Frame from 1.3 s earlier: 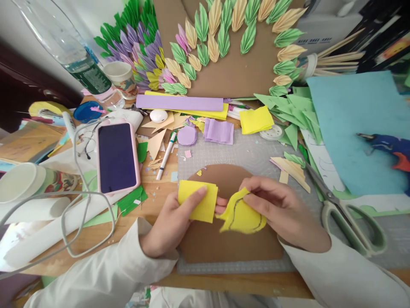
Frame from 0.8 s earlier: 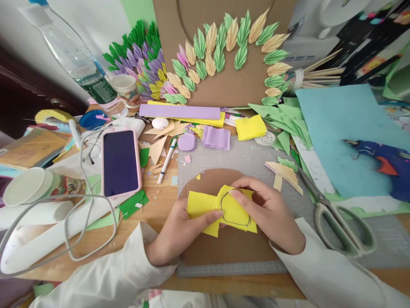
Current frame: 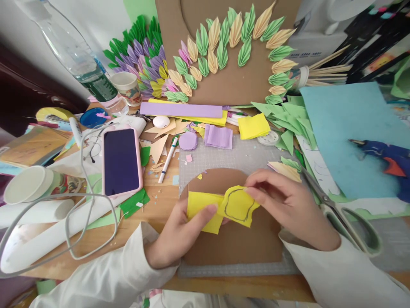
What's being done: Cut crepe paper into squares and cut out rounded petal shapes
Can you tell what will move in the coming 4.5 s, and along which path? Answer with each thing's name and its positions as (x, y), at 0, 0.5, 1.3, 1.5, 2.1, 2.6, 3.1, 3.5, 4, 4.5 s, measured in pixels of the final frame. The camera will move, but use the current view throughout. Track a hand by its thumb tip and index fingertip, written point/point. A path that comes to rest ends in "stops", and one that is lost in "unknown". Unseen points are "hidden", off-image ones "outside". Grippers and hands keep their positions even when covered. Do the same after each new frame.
stack of yellow crepe paper squares with drawn petal outline: (220, 209) (216, 225) (221, 228) (220, 224) (220, 224) (221, 225) (221, 227) (219, 229) (218, 234) (221, 236)
left hand: (217, 202)/(223, 205) (224, 207)/(227, 228) (236, 231)/(237, 233) (232, 226)/(234, 230) (230, 224)/(231, 237) (229, 225)/(232, 240) (232, 229)/(234, 251) (234, 229)/(238, 245) (239, 233)/(241, 242) (238, 229)/(246, 246)
right hand: (248, 188)/(249, 194) (224, 214)/(223, 223) (228, 212)/(226, 220) (228, 210)/(224, 217) (226, 214)/(223, 214) (228, 214)/(227, 219) (227, 217)/(228, 224) (228, 216)/(231, 224) (230, 215)/(231, 226) (229, 216)/(228, 226)

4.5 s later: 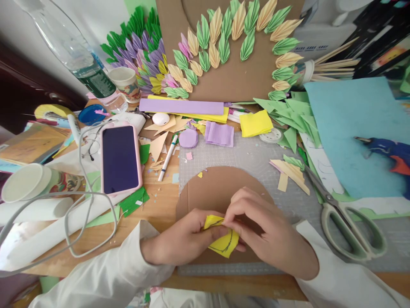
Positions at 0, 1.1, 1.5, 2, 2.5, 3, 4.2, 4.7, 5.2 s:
stack of yellow crepe paper squares with drawn petal outline: (222, 235) (222, 238) (220, 234) (219, 198) (216, 205) (219, 211) (225, 269) (191, 271) (190, 213)
scissors with white and green handles: (333, 206) (333, 206) (333, 206) (333, 206) (333, 206) (333, 206) (333, 206) (330, 208) (294, 202)
left hand: (239, 228)/(247, 246) (240, 232)/(242, 249) (237, 231)/(244, 245) (214, 203)/(221, 188) (222, 207)/(223, 200) (228, 216)/(230, 224) (254, 292)/(239, 298) (215, 288)/(208, 289) (207, 220)/(205, 228)
right hand: (230, 216)/(229, 226) (228, 214)/(226, 224) (231, 217)/(233, 222) (233, 200)/(231, 202) (227, 202)/(230, 201) (230, 202)/(234, 204) (294, 241)/(280, 238) (336, 216)/(359, 237) unknown

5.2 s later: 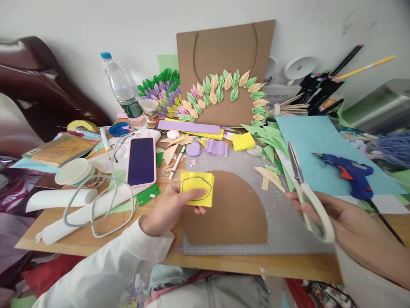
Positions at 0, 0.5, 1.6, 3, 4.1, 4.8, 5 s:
stack of yellow crepe paper squares with drawn petal outline: (197, 188) (214, 195) (201, 187) (198, 179) (201, 184) stops
scissors with white and green handles: (271, 193) (238, 183) (228, 206) (226, 200) stops
left hand: (209, 191)/(207, 199) (225, 198)/(226, 203) (210, 187)/(209, 198) (205, 178)/(205, 189) (208, 183)/(208, 194) stops

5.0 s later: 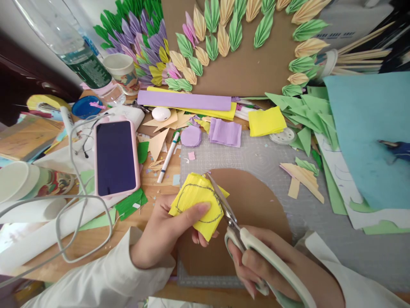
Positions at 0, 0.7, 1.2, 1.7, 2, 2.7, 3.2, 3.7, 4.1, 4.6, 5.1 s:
stack of yellow crepe paper squares with drawn petal outline: (198, 204) (196, 215) (195, 213) (197, 223) (192, 221) (196, 227) (200, 235) (199, 234) (197, 232) (198, 220) (199, 234)
scissors with white and green handles: (238, 231) (238, 239) (238, 238) (237, 240) (236, 240) (237, 242) (237, 242) (238, 243) (238, 242) (238, 238) (244, 233)
left hand: (210, 205)/(211, 223) (212, 217)/(207, 227) (209, 212)/(208, 219) (213, 212)/(209, 227) (212, 210)/(208, 225) (215, 219)/(210, 237) (216, 225)/(214, 243) (215, 226)/(214, 245) (215, 224)/(210, 246) (206, 205)/(208, 221) (213, 218)/(210, 246)
right hand: (239, 253)/(251, 272) (247, 259)/(253, 276) (240, 256)/(254, 273) (241, 260)/(241, 276) (232, 269)/(254, 281) (245, 265)/(247, 278) (240, 263)/(251, 278) (247, 266)/(250, 279) (240, 266)/(254, 277) (234, 260)/(255, 276) (234, 246)/(252, 265)

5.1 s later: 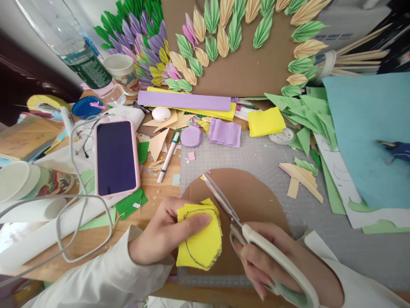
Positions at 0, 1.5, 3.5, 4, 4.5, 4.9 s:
stack of yellow crepe paper squares with drawn petal outline: (199, 234) (222, 221) (190, 202) stops
scissors with white and green handles: (243, 233) (265, 211) hidden (232, 241) stops
left hand: (213, 217)/(210, 245) (229, 233)/(231, 237) (199, 201)/(203, 214) (200, 202)/(201, 219) stops
right hand: (233, 245)/(252, 264) (234, 219)/(247, 229) unknown

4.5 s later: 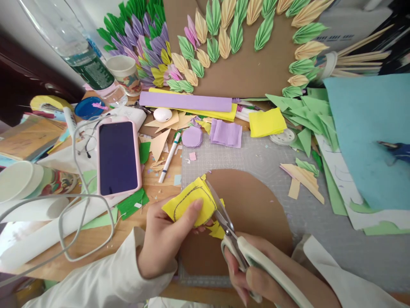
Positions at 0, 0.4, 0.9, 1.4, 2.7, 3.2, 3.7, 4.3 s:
stack of yellow crepe paper squares with drawn petal outline: (190, 202) (190, 202) (193, 207) (191, 206) (226, 225) (193, 188) (200, 194) (198, 193)
scissors with white and green handles: (234, 239) (235, 240) (238, 239) (238, 238) (257, 222) (248, 230) (238, 239) (237, 237)
left hand: (202, 202)/(203, 219) (201, 201)/(202, 220) (204, 206)/(204, 224) (204, 202)/(205, 216) (234, 237)/(233, 261) (200, 196)/(204, 218) (207, 205)/(210, 231) (209, 205)/(212, 229)
right hand: (234, 280)/(236, 276) (233, 267)/(238, 278) (239, 257)/(246, 277) (231, 260)/(246, 275) (228, 245)/(247, 256) unknown

